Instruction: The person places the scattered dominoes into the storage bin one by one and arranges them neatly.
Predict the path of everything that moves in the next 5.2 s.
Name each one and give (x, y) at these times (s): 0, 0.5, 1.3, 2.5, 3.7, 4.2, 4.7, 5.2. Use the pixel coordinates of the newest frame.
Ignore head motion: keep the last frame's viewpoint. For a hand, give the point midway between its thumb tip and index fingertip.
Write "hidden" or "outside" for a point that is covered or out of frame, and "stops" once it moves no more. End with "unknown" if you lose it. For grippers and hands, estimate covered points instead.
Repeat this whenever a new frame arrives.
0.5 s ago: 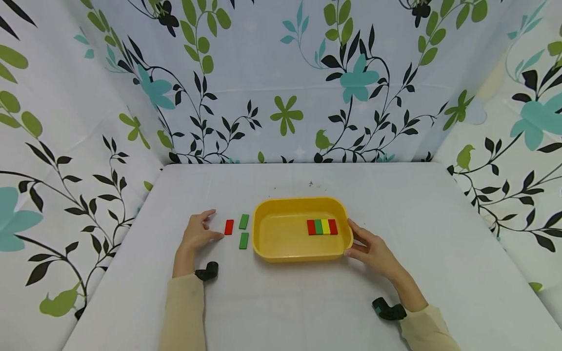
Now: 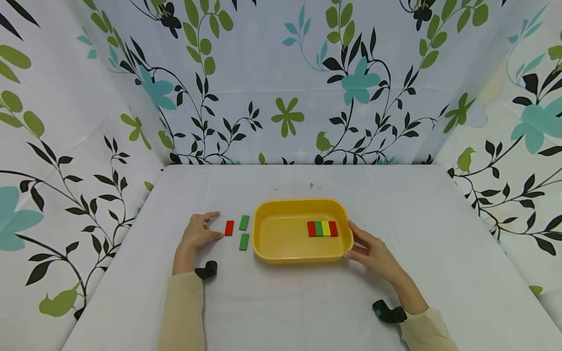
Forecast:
red domino: (229, 228) (229, 228) (231, 228) (226, 224) (259, 202) (297, 211) (301, 219) (303, 227)
left hand: (216, 224) (218, 223) (225, 227) (221, 225) (255, 202) (292, 210) (296, 219) (297, 225)

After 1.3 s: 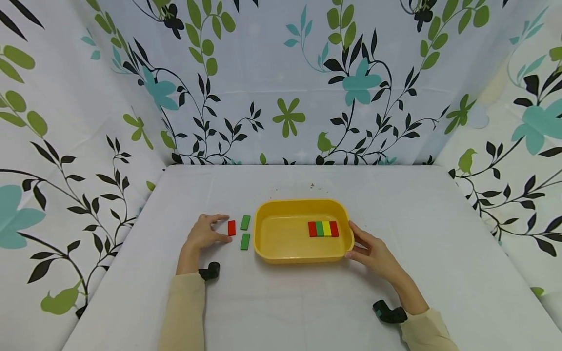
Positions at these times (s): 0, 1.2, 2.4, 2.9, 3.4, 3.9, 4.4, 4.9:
red domino: (232, 228) (227, 224) (260, 201) (298, 210) (302, 219) (304, 227) stops
left hand: (226, 227) (222, 225) (256, 202) (293, 210) (297, 219) (298, 226) stops

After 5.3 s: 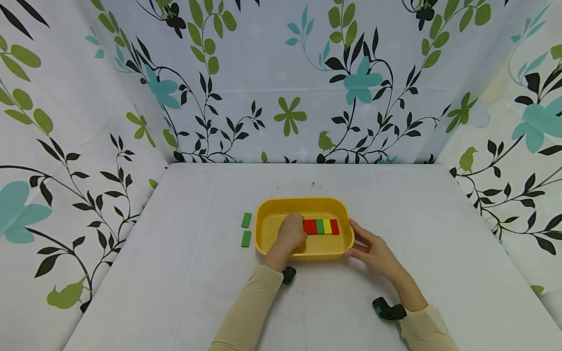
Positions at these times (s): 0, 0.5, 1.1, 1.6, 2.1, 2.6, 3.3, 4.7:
green domino: (246, 239) (246, 239) (246, 239) (246, 239) (246, 239) (246, 239) (246, 238) (235, 224)
left hand: (299, 226) (300, 226) (301, 202) (242, 204) (238, 228) (240, 235) (241, 239) (232, 225)

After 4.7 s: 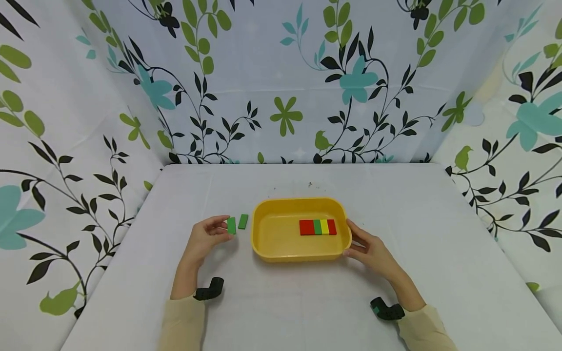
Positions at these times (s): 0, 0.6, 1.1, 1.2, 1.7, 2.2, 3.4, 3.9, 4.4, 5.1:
green domino: (232, 225) (271, 206) (293, 213) (294, 214) (298, 219) (296, 225) stops
left hand: (228, 227) (268, 207) (288, 213) (290, 214) (293, 219) (291, 223) (288, 225) (288, 225) (288, 226) (288, 210)

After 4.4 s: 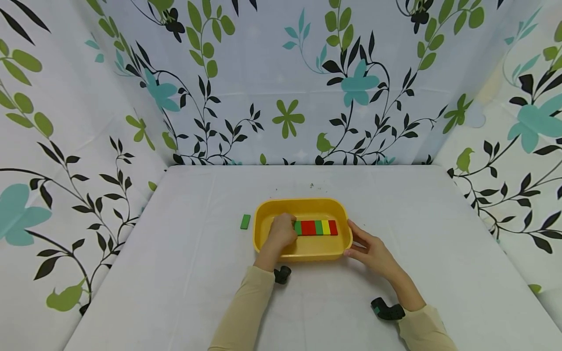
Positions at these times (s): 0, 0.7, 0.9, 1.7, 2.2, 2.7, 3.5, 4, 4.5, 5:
green domino: (245, 221) (245, 221) (245, 221) (245, 221) (245, 221) (246, 222) (268, 203) (290, 212) (291, 224) (290, 226)
left hand: (290, 226) (290, 211) (263, 195) (237, 220) (240, 221) (242, 223) (264, 204) (285, 214) (287, 224) (286, 226)

